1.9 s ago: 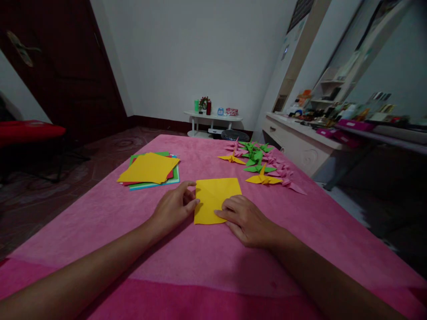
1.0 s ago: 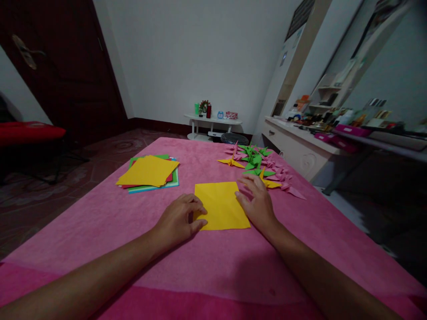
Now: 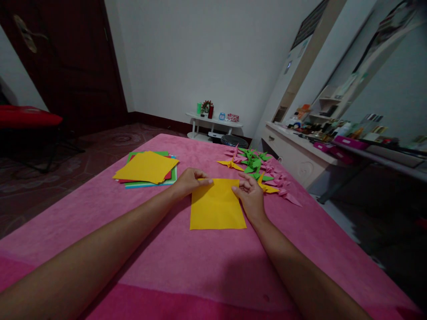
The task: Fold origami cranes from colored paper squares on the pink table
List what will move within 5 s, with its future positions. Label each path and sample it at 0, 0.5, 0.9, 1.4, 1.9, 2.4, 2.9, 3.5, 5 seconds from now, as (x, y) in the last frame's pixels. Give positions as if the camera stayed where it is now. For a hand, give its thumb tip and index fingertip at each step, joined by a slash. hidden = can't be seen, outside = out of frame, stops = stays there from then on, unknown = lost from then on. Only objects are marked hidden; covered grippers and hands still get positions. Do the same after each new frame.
yellow creased paper square: (218, 203) (217, 198) (217, 203) (210, 218) (205, 219) (201, 218) (201, 219) (203, 220) (201, 206)
left hand: (215, 182)/(212, 183) (211, 179)/(208, 180) (210, 187)/(205, 189) (212, 193)/(210, 192) (211, 192)/(207, 193) (210, 192)/(207, 192) (212, 194)/(210, 193) (210, 201)/(210, 197) (201, 177)/(207, 169)
right hand: (234, 188)/(239, 174) (229, 190)/(233, 178) (230, 192)/(232, 180) (221, 200)/(222, 189) (222, 200)/(218, 194) (220, 207)/(217, 202) (217, 211)/(213, 210) (225, 199)/(220, 191) (228, 199)/(226, 198)

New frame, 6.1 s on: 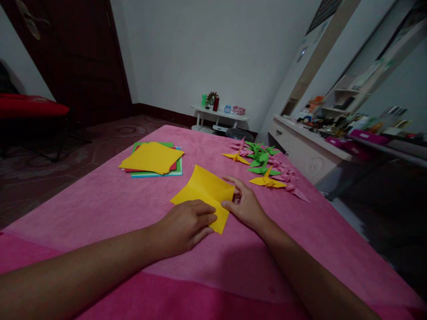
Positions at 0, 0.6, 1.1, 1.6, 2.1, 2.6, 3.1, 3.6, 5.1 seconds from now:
yellow creased paper square: (206, 196) (205, 195) (206, 195) (207, 196) (206, 194) (208, 197) (215, 195) (216, 199) (218, 200)
left hand: (213, 230)/(220, 221) (211, 219)/(215, 213) (207, 215)/(213, 205) (207, 215)/(212, 206) (209, 227)/(213, 206) (194, 217)/(208, 203) (200, 212)/(202, 213) (194, 209)/(203, 205) (194, 201)/(202, 205)
right hand: (224, 204)/(222, 178) (223, 205)/(220, 202) (223, 208)/(219, 202) (228, 200)/(223, 190) (228, 216)/(212, 203) (236, 212)/(229, 216) (241, 206)/(235, 198) (233, 220)/(226, 222) (247, 202)/(239, 210)

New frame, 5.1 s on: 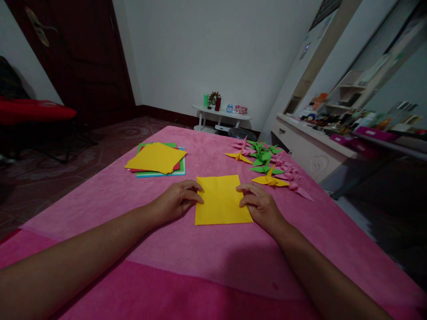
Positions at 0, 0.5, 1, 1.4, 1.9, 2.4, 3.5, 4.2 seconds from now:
yellow creased paper square: (221, 198) (221, 198) (221, 198) (222, 199) (219, 203) (219, 202) (213, 195) (214, 189)
left hand: (197, 200)/(205, 203) (197, 199)/(205, 204) (197, 200)/(205, 204) (192, 200)/(205, 204) (202, 198)/(209, 191) (208, 196)/(210, 195) (232, 233)/(221, 217) (201, 205)/(210, 209)
right hand: (249, 200)/(242, 209) (250, 201)/(241, 209) (249, 200)/(241, 206) (239, 187)/(244, 176) (233, 200)/(233, 187) (232, 195)/(234, 192) (237, 199)/(232, 191) (244, 197)/(234, 188)

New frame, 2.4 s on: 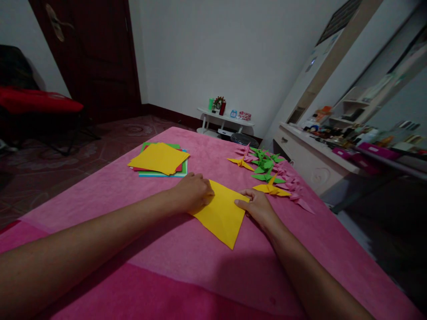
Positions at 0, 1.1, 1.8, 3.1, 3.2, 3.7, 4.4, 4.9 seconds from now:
yellow creased paper square: (220, 208) (215, 201) (216, 194) (211, 198) stops
left hand: (209, 201)/(211, 200) (233, 241)/(222, 223) (202, 210)/(212, 214) unknown
right hand: (234, 201)/(236, 198) (238, 207)/(233, 198) (245, 205)/(236, 195) (227, 221)/(224, 221) (224, 221)/(222, 223) (223, 222)/(221, 226) (223, 215)/(223, 219) (223, 214)/(225, 218)

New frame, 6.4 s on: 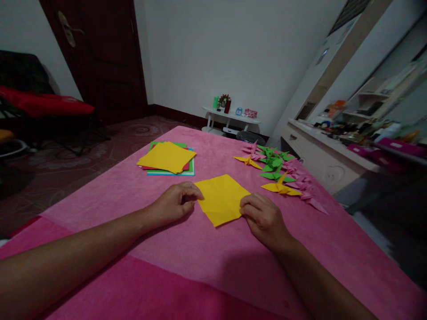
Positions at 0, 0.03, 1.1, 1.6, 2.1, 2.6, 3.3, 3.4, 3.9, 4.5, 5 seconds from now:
yellow creased paper square: (222, 198) (222, 198) (220, 197) (221, 199) (223, 192) (230, 181) (222, 184) (222, 185) (225, 189) (220, 192) (218, 193)
left hand: (190, 204)/(205, 200) (190, 204)/(205, 199) (193, 209)/(209, 210) (195, 218)/(208, 223) (198, 217)/(201, 221) (200, 214)/(205, 218) (208, 202)/(206, 209) (209, 203)/(208, 210) (209, 205)/(207, 214) (201, 192)/(193, 198) (199, 190)/(194, 195)
right hand: (248, 211)/(242, 216) (248, 211)/(242, 216) (245, 212)/(236, 213) (244, 217)/(236, 222) (249, 214)/(245, 216) (255, 211)/(248, 211) (264, 200)/(260, 192) (265, 200)/(259, 192) (271, 204)/(257, 193) (250, 214)/(240, 212) (247, 216)/(237, 214)

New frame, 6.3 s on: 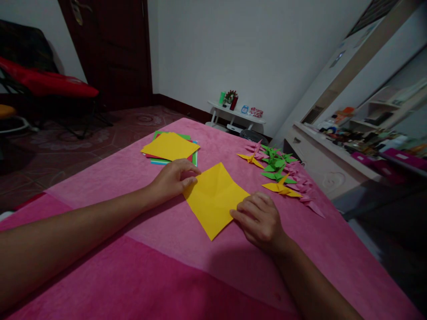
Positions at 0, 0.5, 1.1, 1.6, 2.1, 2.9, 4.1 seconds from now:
yellow creased paper square: (216, 197) (221, 194) (219, 195) (217, 192) (220, 191) (226, 193) (228, 195)
left hand: (198, 179)/(202, 176) (213, 224)/(214, 217) (207, 221)/(204, 223) (204, 213)/(200, 218) (209, 213)/(205, 208) (214, 194)/(211, 195) (214, 199)/(208, 201)
right hand: (238, 216)/(231, 214) (235, 216)/(230, 216) (232, 214)/(228, 213) (228, 206)/(230, 209) (229, 212)/(229, 216) (228, 222)/(228, 227) (230, 234)/(226, 234)

